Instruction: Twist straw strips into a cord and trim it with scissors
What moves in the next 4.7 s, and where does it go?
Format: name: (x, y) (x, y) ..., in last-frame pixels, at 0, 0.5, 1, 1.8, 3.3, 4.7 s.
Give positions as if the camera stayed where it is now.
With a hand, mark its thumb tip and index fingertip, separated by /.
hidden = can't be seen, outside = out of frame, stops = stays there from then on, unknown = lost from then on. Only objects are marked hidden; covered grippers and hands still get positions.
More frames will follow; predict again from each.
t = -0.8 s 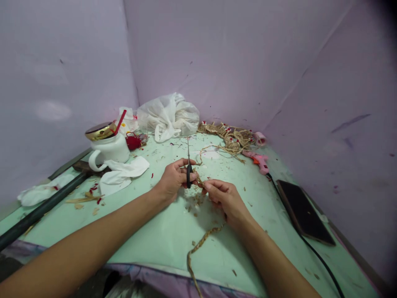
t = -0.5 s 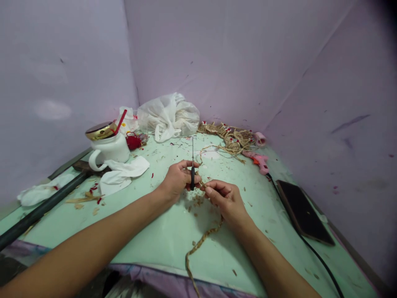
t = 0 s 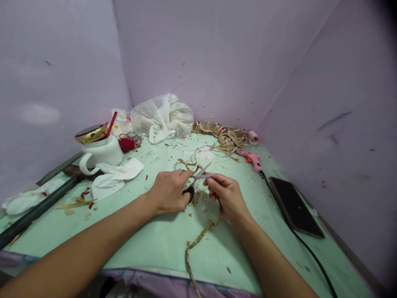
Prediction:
black-handled scissors: (194, 180) (194, 182) (194, 183) (182, 167) (191, 180) (177, 165)
twisted straw cord: (213, 223) (213, 224) (213, 225) (215, 228) (216, 226) (224, 232)
left hand: (186, 192)/(193, 176) (185, 194)/(193, 180) (183, 194)/(194, 186) (191, 173)/(188, 168) (178, 188)/(191, 173) (186, 171)/(181, 164)
right hand: (206, 180)/(203, 182) (206, 183)/(201, 185) (206, 182)/(203, 184) (201, 190)/(199, 185) (207, 190)/(199, 181) (196, 195)/(193, 193)

